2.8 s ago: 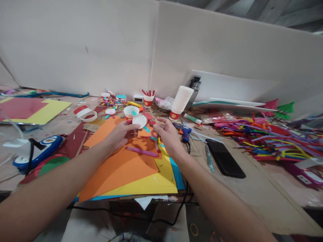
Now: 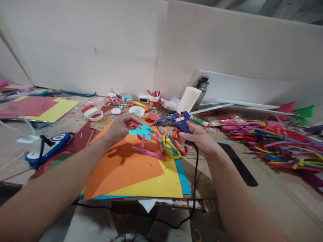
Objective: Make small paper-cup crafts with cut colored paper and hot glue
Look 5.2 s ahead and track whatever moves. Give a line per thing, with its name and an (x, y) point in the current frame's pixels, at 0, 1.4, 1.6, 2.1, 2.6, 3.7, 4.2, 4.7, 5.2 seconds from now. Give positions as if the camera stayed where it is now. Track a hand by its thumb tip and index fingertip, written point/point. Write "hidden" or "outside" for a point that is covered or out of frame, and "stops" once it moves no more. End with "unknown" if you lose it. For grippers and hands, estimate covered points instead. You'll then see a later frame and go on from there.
paper-cup base craft with red and blue strips: (144, 132) (145, 134) (145, 134) (145, 132) (141, 124) (142, 133) (144, 137) stops
blue hot glue gun: hidden (176, 123) (176, 123) (181, 120) (185, 128) (189, 132) stops
left hand: (143, 129)/(141, 125) (142, 130)/(142, 127) (142, 130)/(142, 127) (145, 130)/(141, 126) (141, 125)/(138, 118) (142, 130)/(140, 125) (143, 132)/(143, 129) (144, 134)/(144, 130) (145, 136)/(144, 132)

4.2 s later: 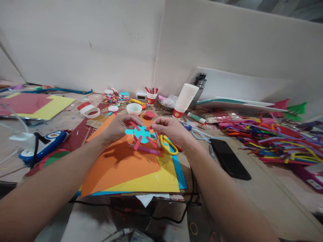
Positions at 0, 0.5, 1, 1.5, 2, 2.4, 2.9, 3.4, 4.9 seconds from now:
paper-cup base craft with red and blue strips: (142, 134) (142, 136) (143, 136) (143, 135) (142, 119) (147, 120) (150, 123) (152, 123) (152, 122)
left hand: (141, 129)/(140, 126) (141, 131)/(141, 127) (142, 132)/(142, 128) (144, 132)/(143, 128) (141, 121)/(139, 117) (146, 123)/(144, 120) (148, 126)/(145, 126) (145, 118)/(146, 126) (148, 132)/(148, 131)
right hand: (150, 127)/(153, 128) (148, 129)/(152, 131) (147, 128)/(151, 130) (146, 128)/(149, 125) (160, 112)/(160, 117) (153, 118)/(154, 121) (150, 124)/(153, 125) (151, 123)/(154, 124) (153, 122)/(155, 123)

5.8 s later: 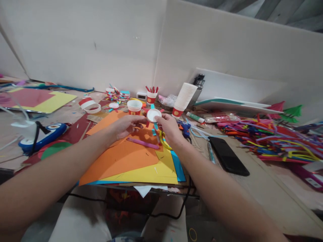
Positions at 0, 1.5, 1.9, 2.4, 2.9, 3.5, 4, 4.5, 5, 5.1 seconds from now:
paper-cup base craft with red and blue strips: (154, 116) (162, 110) (156, 114) (154, 115) (154, 115) (153, 116) (142, 113) (140, 111) (142, 113) (143, 114)
left hand: (147, 118)/(148, 120) (134, 103)/(130, 115) (148, 112)/(150, 122) (147, 113)/(148, 120) (147, 112)/(149, 119) (148, 112)/(148, 118) (141, 112)/(140, 113) (138, 109)/(139, 108) (140, 111)/(143, 109) (142, 112)/(144, 111)
right hand: (155, 117)/(156, 118) (162, 111)/(164, 112) (156, 115)/(157, 115) (155, 117)/(156, 117) (155, 117)/(156, 117) (154, 116)/(156, 116) (159, 112)/(159, 115) (155, 116)/(156, 123) (153, 117)/(152, 114) (153, 118)/(151, 116)

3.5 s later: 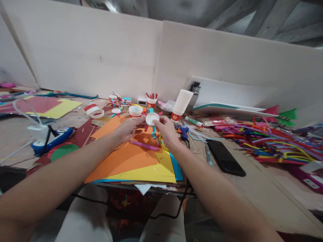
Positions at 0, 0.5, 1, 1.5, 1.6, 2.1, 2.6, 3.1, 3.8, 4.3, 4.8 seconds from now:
paper-cup base craft with red and blue strips: (152, 120) (142, 117) (140, 115) (142, 117) (143, 118) (146, 121) (134, 111) (139, 113) (142, 121) (143, 120) (145, 123)
left hand: (147, 116)/(147, 121) (141, 116)/(140, 117) (138, 114)/(139, 113) (141, 115)/(143, 114) (142, 116)/(144, 115) (144, 119)/(147, 118) (134, 109)/(131, 111) (139, 113)/(136, 112) (144, 120)/(147, 116) (143, 119)/(149, 118) (145, 121)/(148, 122)
right hand: (153, 120)/(155, 120) (157, 116)/(158, 119) (154, 120)/(155, 127) (152, 121)/(151, 118) (152, 122)/(150, 120) (157, 122)/(154, 124) (152, 117)/(157, 130) (149, 122)/(149, 126) (154, 121)/(151, 121) (162, 117)/(161, 118) (157, 120)/(155, 123)

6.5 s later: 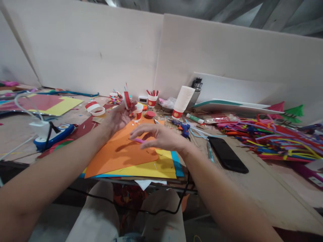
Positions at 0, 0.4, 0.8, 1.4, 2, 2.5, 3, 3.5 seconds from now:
paper-cup base craft with red and blue strips: (127, 100) (137, 111) (140, 114) (140, 113) (140, 108) (140, 108) (140, 108) (142, 111)
left hand: (130, 102)/(131, 101) (139, 111)/(144, 110) (142, 113)/(146, 113) (140, 108)/(142, 110) (137, 105)/(135, 108) (136, 106)/(136, 108) (135, 105)/(135, 107) (140, 108)/(137, 110)
right hand: (140, 146)/(135, 141) (155, 115)/(152, 112) (163, 108)/(161, 112) (165, 106)/(165, 118) (157, 115)/(155, 113) (163, 115)/(161, 111) (162, 116)/(162, 110) (156, 115)/(156, 112)

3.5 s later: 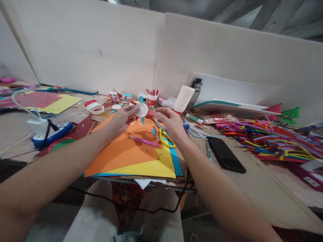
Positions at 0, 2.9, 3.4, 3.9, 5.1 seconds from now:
paper-cup base craft with red and blue strips: (142, 110) (148, 115) (150, 117) (149, 117) (145, 114)
left hand: (140, 107)/(137, 109) (147, 117)/(147, 114) (150, 120)/(151, 114) (150, 120)/(151, 115) (143, 107)/(146, 110)
right hand: (156, 114)/(156, 111) (147, 121)/(148, 121) (147, 123)/(148, 127) (148, 123)/(148, 126) (153, 116)/(151, 116)

